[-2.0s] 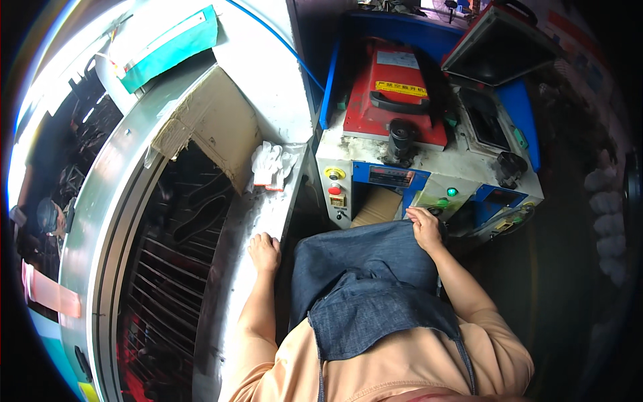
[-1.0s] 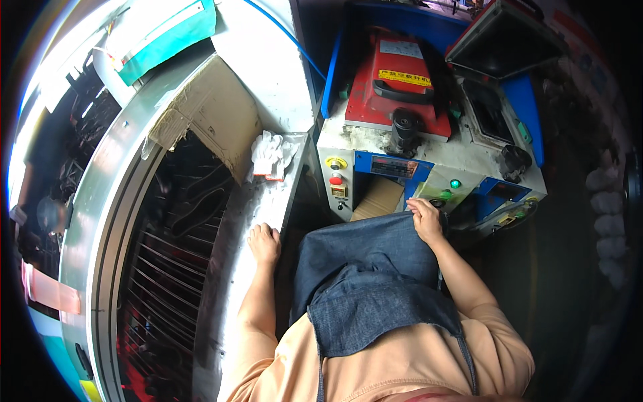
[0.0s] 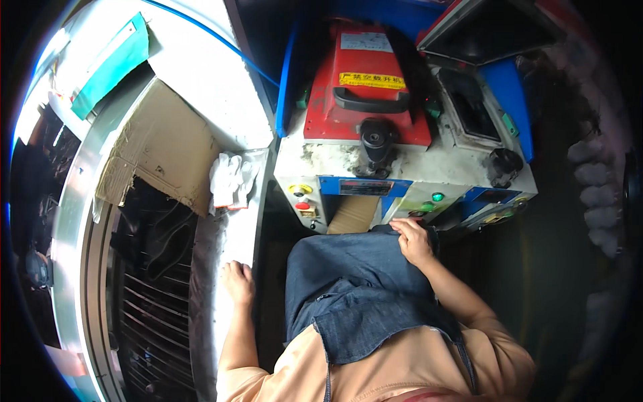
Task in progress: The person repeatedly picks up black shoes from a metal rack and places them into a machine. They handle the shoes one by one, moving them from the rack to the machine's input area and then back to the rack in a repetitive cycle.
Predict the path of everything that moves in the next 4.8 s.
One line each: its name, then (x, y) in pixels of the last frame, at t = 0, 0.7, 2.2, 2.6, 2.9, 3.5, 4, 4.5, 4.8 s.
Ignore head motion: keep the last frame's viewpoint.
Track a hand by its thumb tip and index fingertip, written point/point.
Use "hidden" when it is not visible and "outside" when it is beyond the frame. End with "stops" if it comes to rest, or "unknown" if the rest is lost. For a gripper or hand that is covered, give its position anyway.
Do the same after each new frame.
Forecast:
black leather shoe: hidden hidden hidden hidden (142, 320) (136, 327) (131, 332) (272, 278) (369, 206)
left hand: (244, 267)/(240, 268) (246, 263)/(241, 265) (248, 259)/(244, 262) (251, 259)/(248, 261) (202, 273)/(202, 274) (137, 306)/(128, 311) (143, 331)/(138, 331) (254, 256)/(285, 243) (331, 179)/(378, 188)
right hand: (403, 233)/(393, 223) (393, 235)/(381, 225) (387, 221)/(374, 214) (388, 215)/(376, 209) (387, 215)/(374, 209) (392, 216)/(380, 211) (364, 231)/(350, 222) (321, 252)/(285, 254) (432, 241)/(438, 185)

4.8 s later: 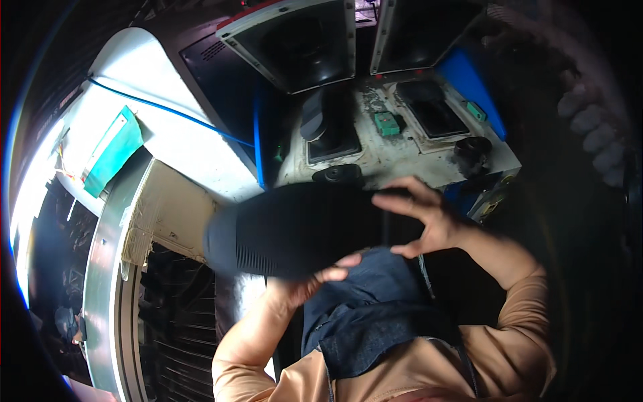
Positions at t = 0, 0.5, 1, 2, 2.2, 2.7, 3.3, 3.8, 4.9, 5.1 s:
black leather shoe: (299, 231) (460, 108) (432, 94) (428, 101) (421, 101) (440, 106) (440, 106) hidden hidden hidden
black leather shoe: (315, 118) (315, 118) (315, 118) (315, 118) (315, 118) (315, 118) (315, 118) (315, 118) (321, 117) (311, 167)
left hand: (285, 218)/(340, 215) (294, 246)/(296, 240) (268, 294)/(259, 293) (269, 296)/(260, 293) (269, 295)/(260, 293) (328, 248)/(329, 247) (417, 226)/(416, 224) (271, 272)/(268, 280) (268, 277)/(265, 279) (269, 269)/(282, 246)
right hand: (399, 249)/(379, 198) (492, 102)/(483, 106) (438, 85)/(446, 77) (430, 100)/(440, 89) (428, 98)/(439, 87) (497, 146)/(497, 151) (499, 201)/(501, 201) (430, 230)/(420, 222) (358, 100)/(349, 106) (366, 147)/(347, 157)

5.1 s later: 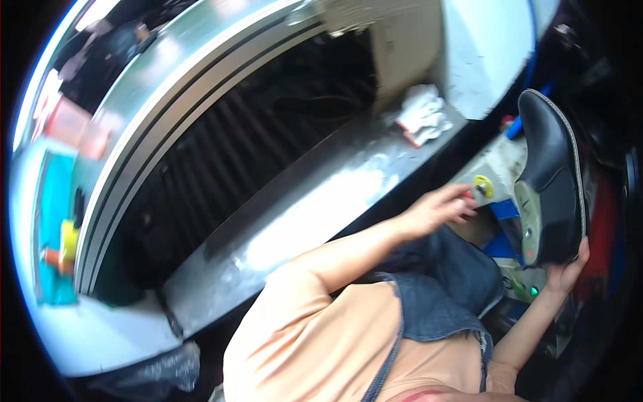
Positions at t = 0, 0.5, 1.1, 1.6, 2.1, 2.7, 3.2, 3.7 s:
black leather shoe: (551, 181) (376, 182) (164, 202) hidden hidden hidden hidden hidden
left hand: (460, 202)/(472, 189) (345, 183)/(347, 184) (176, 200)/(172, 198) (195, 180)/(187, 172) (344, 184)/(337, 174) (339, 181)/(333, 173) (339, 182)/(333, 173) (345, 185)/(338, 175)
right hand: (584, 241)/(572, 221) (492, 265)/(477, 210) (502, 272)/(498, 261) (486, 278)/(485, 269) (470, 286)/(475, 280) (467, 277)/(471, 273) (467, 277)/(471, 274) (473, 277)/(475, 271)

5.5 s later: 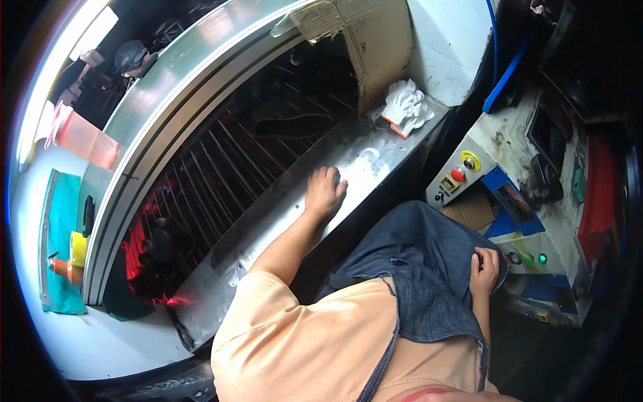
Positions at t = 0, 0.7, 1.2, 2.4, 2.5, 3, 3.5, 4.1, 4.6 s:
black leather shoe: hidden hidden (216, 159) (207, 163) (199, 177) (294, 186) (420, 213) (538, 205) (581, 146)
right hand: (476, 256)/(478, 250) (477, 257)/(479, 251) (477, 257)/(480, 251) (459, 243)/(463, 239) (459, 241)/(463, 235) (413, 208)/(413, 160) (474, 258)/(488, 197) (549, 280)/(547, 252) (602, 156)/(598, 152)

